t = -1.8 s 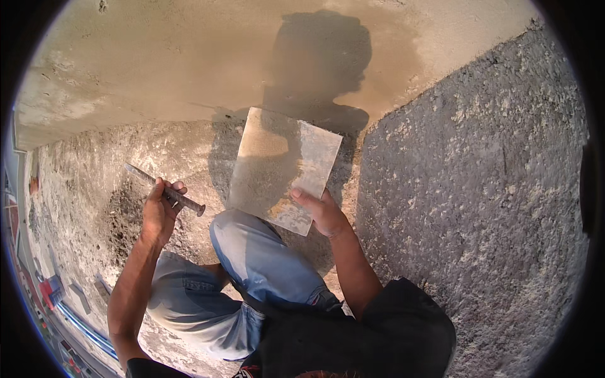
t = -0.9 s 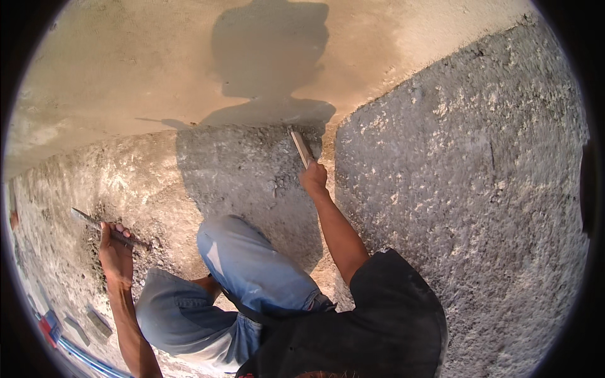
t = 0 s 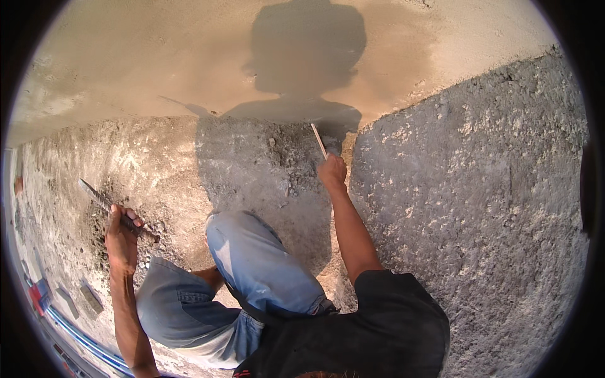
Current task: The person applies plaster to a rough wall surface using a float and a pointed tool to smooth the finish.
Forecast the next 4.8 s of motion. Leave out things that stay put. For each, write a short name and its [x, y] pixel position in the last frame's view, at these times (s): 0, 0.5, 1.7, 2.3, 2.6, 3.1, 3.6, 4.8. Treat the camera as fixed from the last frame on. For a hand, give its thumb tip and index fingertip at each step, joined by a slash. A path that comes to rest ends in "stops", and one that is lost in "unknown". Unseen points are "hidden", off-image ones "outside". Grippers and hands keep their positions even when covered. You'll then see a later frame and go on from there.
square ceramic tile piece: [320, 144] [287, 144] [289, 140] [331, 159] [290, 185] [240, 152] [237, 163] [246, 169]
metal rebar chisel: [116, 214] [119, 217] [115, 229] [114, 223] [111, 231] [84, 323] [104, 297] [117, 264]
left hand: [113, 206]/[123, 210] [116, 211]/[126, 215] [113, 223]/[124, 226] [108, 217]/[120, 220] [108, 225]/[120, 230] [81, 321]/[89, 317] [109, 298]/[121, 300] [122, 279]/[134, 280]
right hand: [324, 163]/[326, 157] [294, 164]/[297, 159] [305, 152]/[302, 148] [332, 176]/[337, 173] [286, 207]/[293, 199] [250, 167]/[252, 163] [247, 181]/[251, 176] [250, 180]/[259, 176]

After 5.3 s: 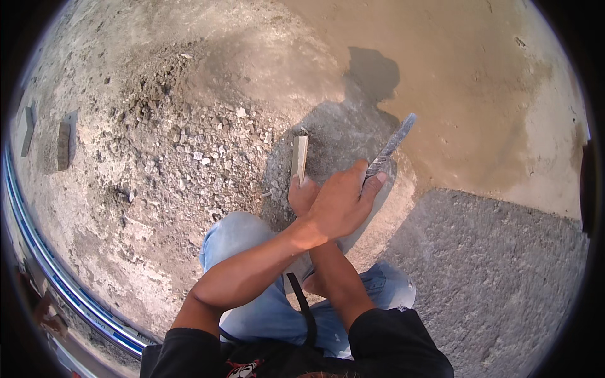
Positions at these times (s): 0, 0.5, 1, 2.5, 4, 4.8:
square ceramic tile piece: [299, 161] [320, 124] [297, 152] [271, 124] [256, 118] [275, 46]
metal rebar chisel: [377, 163] [352, 166] [372, 160] [278, 130] [287, 105] [109, 181]
left hand: [383, 177]/[361, 179] [353, 180]/[341, 177] [374, 176]/[354, 183] [287, 148]/[277, 175] [292, 118]/[285, 136] [112, 192]/[120, 198]
right hand: [294, 175]/[300, 180] [318, 138]/[324, 138] [271, 172]/[275, 170] [271, 146]/[274, 142] [278, 132]/[293, 132] [273, 45]/[283, 41]

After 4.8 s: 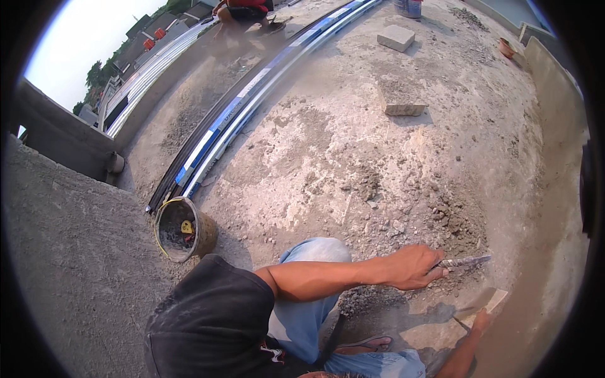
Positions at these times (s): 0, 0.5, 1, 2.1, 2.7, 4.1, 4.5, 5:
square ceramic tile piece: [482, 308] [486, 273] [481, 254] [427, 216] [430, 215] [438, 194] [436, 207] [433, 206]
metal rebar chisel: [449, 264] [399, 267] [425, 313] outside outside outside outside outside
left hand: [444, 272]/[430, 265] [393, 283]/[373, 275] [418, 324]/[401, 314] outside outside outside outside outside
right hand: [484, 307]/[485, 312] [480, 272]/[480, 273] [481, 257]/[484, 258] [433, 225]/[437, 220] [433, 222]/[437, 215] [440, 211]/[446, 196] [436, 211]/[442, 205] [434, 210]/[439, 201]

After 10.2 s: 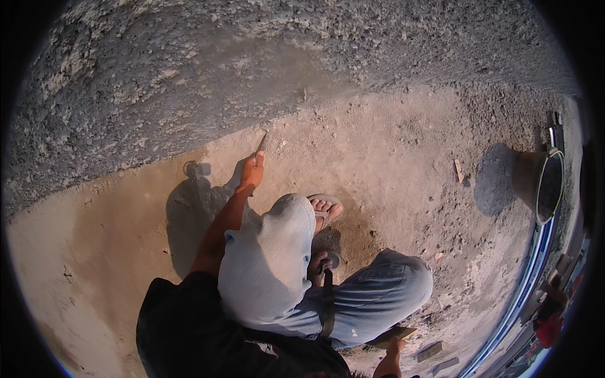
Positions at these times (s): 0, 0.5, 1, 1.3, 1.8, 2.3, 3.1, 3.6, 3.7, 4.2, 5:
square ceramic tile piece: [391, 337] [392, 337] [390, 335] [389, 336] [389, 335] [388, 336] [387, 335] [388, 337] [389, 337] [411, 266] [391, 229]
metal rebar chisel: [258, 155] [261, 157] [258, 157] [256, 163] [259, 155] [255, 161] [256, 173] [257, 154] [262, 156] [259, 148] [285, 145]
left hand: [261, 152]/[259, 166] [263, 148]/[265, 165] [260, 151]/[261, 170] [259, 154]/[261, 173] [259, 145]/[264, 164] [257, 156]/[258, 172] [262, 172]/[263, 180] [261, 152]/[260, 164] [265, 155]/[268, 167] [259, 152]/[259, 162] [291, 164]/[291, 159]
right hand: [395, 335]/[395, 338] [396, 335]/[398, 337] [394, 333]/[394, 336] [394, 335]/[390, 342] [392, 336]/[391, 340] [396, 335]/[389, 340] [391, 336]/[387, 344] [391, 339]/[389, 344] [393, 338]/[392, 344] [410, 280]/[410, 278] [293, 190]/[296, 183]

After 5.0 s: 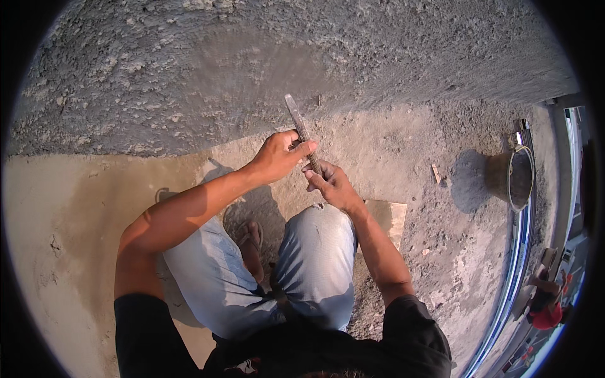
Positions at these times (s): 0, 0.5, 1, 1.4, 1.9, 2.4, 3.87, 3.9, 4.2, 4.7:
metal rebar chisel: [304, 136] [315, 159] [315, 165] [304, 164] [299, 162] [293, 166] [297, 175] [308, 170] [315, 171] [313, 174]
left hand: [314, 146]/[309, 147] [284, 267]/[292, 233] [272, 250]/[280, 217] [273, 253]/[283, 219] [269, 257]/[281, 221] [269, 259]/[280, 222] [280, 256]/[294, 222] [281, 256]/[295, 222] [283, 253]/[297, 220] [283, 249]/[296, 216]
right hand: [307, 176]/[307, 173] [313, 174]/[320, 180] [310, 176]/[314, 186] [305, 174]/[312, 182] [300, 174]/[307, 183] [294, 178]/[302, 185] [309, 183]/[313, 198] [313, 182]/[315, 197] [314, 181]/[315, 196] [311, 188]/[311, 203]

